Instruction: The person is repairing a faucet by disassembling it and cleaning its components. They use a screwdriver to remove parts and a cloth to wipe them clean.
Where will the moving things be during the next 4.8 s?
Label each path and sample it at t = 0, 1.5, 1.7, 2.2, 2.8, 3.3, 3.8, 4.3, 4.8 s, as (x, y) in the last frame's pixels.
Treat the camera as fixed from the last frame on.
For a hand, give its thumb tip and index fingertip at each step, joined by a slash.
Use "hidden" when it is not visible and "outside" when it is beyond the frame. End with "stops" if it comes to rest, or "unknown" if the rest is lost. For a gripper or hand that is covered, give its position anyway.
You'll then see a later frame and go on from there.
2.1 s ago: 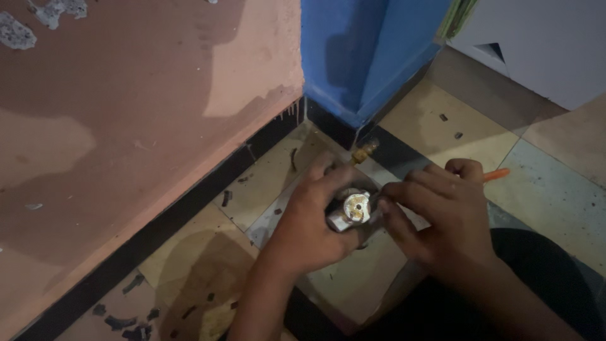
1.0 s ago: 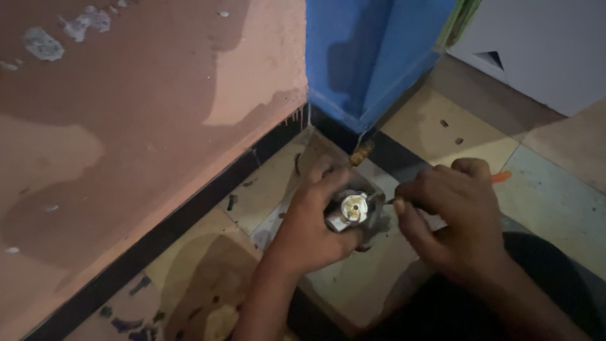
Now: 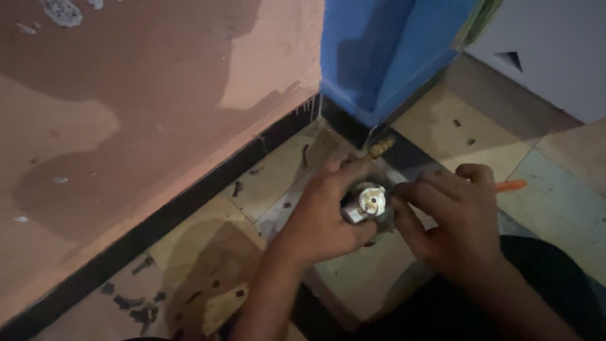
chrome faucet with brass fittings: (370, 199) (371, 197) (365, 194) (361, 179) (341, 171) (323, 175) stops
orange-handled metal tool: (502, 187) (478, 194) hidden hidden hidden hidden (365, 187) (449, 210) (448, 208)
left hand: (370, 227)/(379, 169) (367, 229)/(373, 173) (369, 222)/(361, 152) (367, 209)/(334, 122) (344, 187)/(310, 146) (329, 190)/(297, 139) (325, 188)/(292, 133) (338, 189)/(294, 135) (333, 186)/(297, 133)
right hand: (397, 204)/(401, 197) (393, 191)/(396, 191) (391, 193)/(391, 194) (374, 161)/(361, 147) (367, 157)/(355, 143) (355, 170)/(344, 148) (373, 186)/(369, 178) (356, 186)/(351, 170) (348, 187)/(349, 178)

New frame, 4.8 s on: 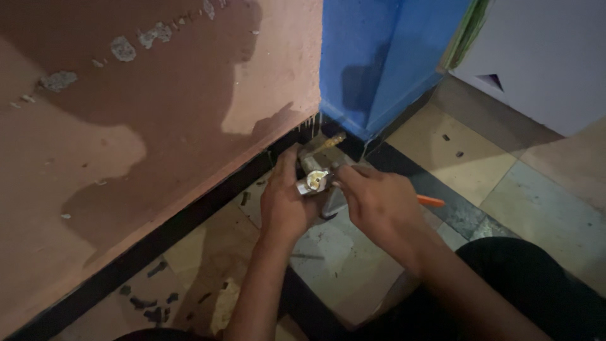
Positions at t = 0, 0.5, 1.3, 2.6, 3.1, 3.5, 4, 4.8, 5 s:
orange-handled metal tool: (424, 200) (416, 207) (418, 209) (415, 219) (417, 215) (420, 221) (423, 218) (430, 217) (439, 200)
left hand: (330, 187)/(299, 142) (333, 178)/(301, 139) (334, 179)/(302, 142) (327, 183)/(300, 144) (320, 175)/(300, 144) (325, 179)/(297, 142) (332, 179)/(300, 143) (322, 164)/(300, 138) (328, 179)/(300, 144)
right hand: (341, 184)/(343, 177) (355, 187)/(345, 177) (349, 181)/(337, 168) (346, 185)/(343, 180) (349, 186)/(346, 184) (351, 195)/(349, 190) (352, 192)/(352, 190) (364, 190)/(360, 181) (364, 184)/(362, 182)

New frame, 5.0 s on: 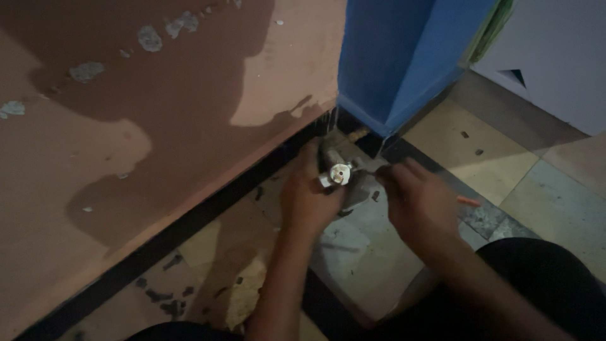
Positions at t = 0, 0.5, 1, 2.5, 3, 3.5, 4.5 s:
chrome faucet with brass fittings: (343, 171) (342, 170) (346, 175) (345, 189) (352, 187) (360, 188) (356, 197)
orange-handled metal tool: (463, 201) (457, 218) (452, 234) (479, 219) (490, 230) (503, 231) (430, 238)
left hand: (345, 176)/(317, 140) (343, 184)/(317, 139) (350, 187)/(323, 133) (339, 210)/(341, 145) (357, 203)/(347, 143) (362, 203)/(346, 153) (348, 210)/(348, 166)
right hand: (383, 182)/(380, 180) (376, 202)/(366, 193) (367, 193)/(371, 193) (395, 212)/(366, 184) (389, 210)/(382, 196) (394, 204)/(391, 193) (390, 212)/(374, 178)

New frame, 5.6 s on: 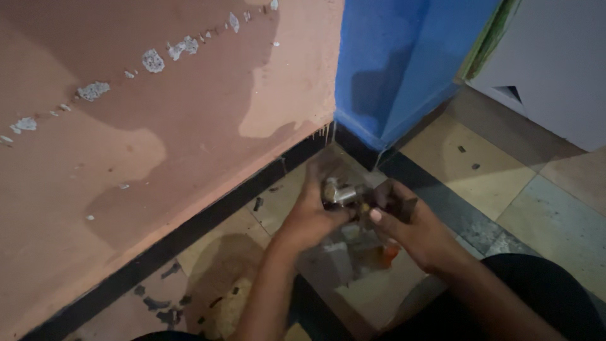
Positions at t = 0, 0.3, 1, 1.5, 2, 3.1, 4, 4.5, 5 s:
chrome faucet with brass fittings: (347, 200) (350, 198) (318, 189) (353, 221) (364, 223) (345, 212) (365, 217) (360, 214) (356, 202)
orange-handled metal tool: (390, 253) (390, 258) (441, 231) (384, 204) (486, 205) (494, 198) (579, 199) (523, 186) (511, 198)
left hand: (357, 212)/(329, 152) (366, 209)/(350, 178) (326, 201)/(309, 156) (347, 245)/(351, 203) (358, 245)/(361, 197) (344, 230)/(339, 187) (371, 238)/(375, 204) (369, 230)/(353, 182) (372, 224)/(373, 195)
right hand: (374, 214)/(372, 204) (384, 209)/(391, 202) (419, 186)/(405, 169) (400, 214)/(390, 212) (397, 207)/(406, 197) (405, 206)/(401, 196) (409, 209)/(414, 204) (412, 190)/(417, 193) (391, 212)/(389, 216)

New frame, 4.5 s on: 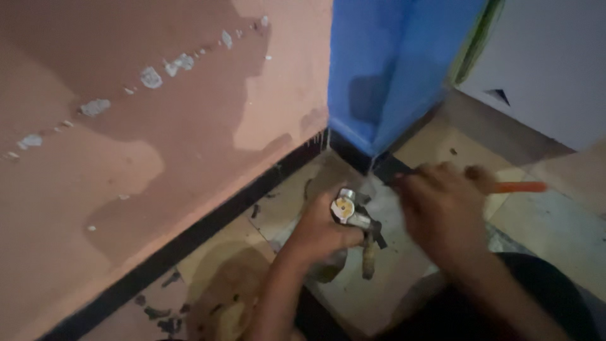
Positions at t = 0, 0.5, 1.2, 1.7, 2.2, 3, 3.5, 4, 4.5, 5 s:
chrome faucet with brass fittings: (351, 218) (347, 206) (359, 218) (362, 220) (352, 206) (362, 207) (369, 208) (378, 216) (374, 209) (393, 218)
orange-handled metal tool: (503, 188) (488, 199) (513, 223) (531, 242) (461, 231) hidden hidden (432, 228) (429, 233) (563, 220)
left hand: (360, 234)/(345, 187) (363, 228)/(364, 200) (374, 232)/(368, 212) (376, 236)/(373, 205) (367, 229)/(365, 205) (361, 225)/(349, 182) (389, 243)/(350, 181) (401, 242)/(363, 178) (387, 235)/(356, 177) (390, 247)/(371, 178)
right hand: (399, 194)/(404, 196) (378, 216)/(376, 219) (451, 186)/(442, 168) (406, 209)/(396, 196) (390, 216)/(382, 207) (385, 203)/(377, 188) (387, 202)/(375, 184) (450, 170)/(437, 169) (440, 182)/(428, 179) (431, 196)/(448, 205)

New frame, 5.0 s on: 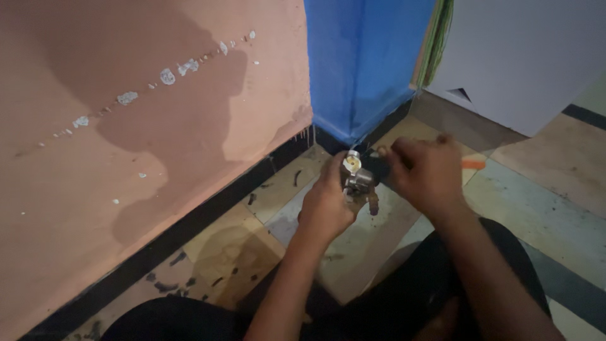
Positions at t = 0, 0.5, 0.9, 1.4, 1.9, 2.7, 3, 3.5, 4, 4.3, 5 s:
chrome faucet with brass fittings: (358, 179) (358, 178) (352, 179) (347, 178) (344, 173) (354, 178) (358, 171) (355, 172) (356, 175) (353, 174) (360, 177)
orange-handled metal tool: (468, 164) (449, 178) (466, 166) (450, 182) (461, 188) (460, 195) (457, 188) (465, 177) (461, 195) (455, 197) (474, 204)
left hand: (357, 202)/(341, 150) (367, 197)/(345, 150) (361, 194)/(336, 146) (358, 194)/(333, 143) (356, 192)/(320, 152) (364, 193)/(343, 142) (359, 195)/(346, 144) (356, 197)/(339, 143) (356, 201)/(342, 149) (348, 204)/(340, 146) (349, 206)/(346, 148)
right hand: (381, 157)/(395, 164) (369, 160)/(387, 169) (371, 147)/(381, 152) (370, 154)/(386, 162) (381, 174)/(372, 158) (388, 168)/(389, 167) (398, 164)/(401, 164) (382, 150)/(385, 156) (395, 172)/(395, 171) (380, 170)/(381, 171) (390, 152)/(393, 153)

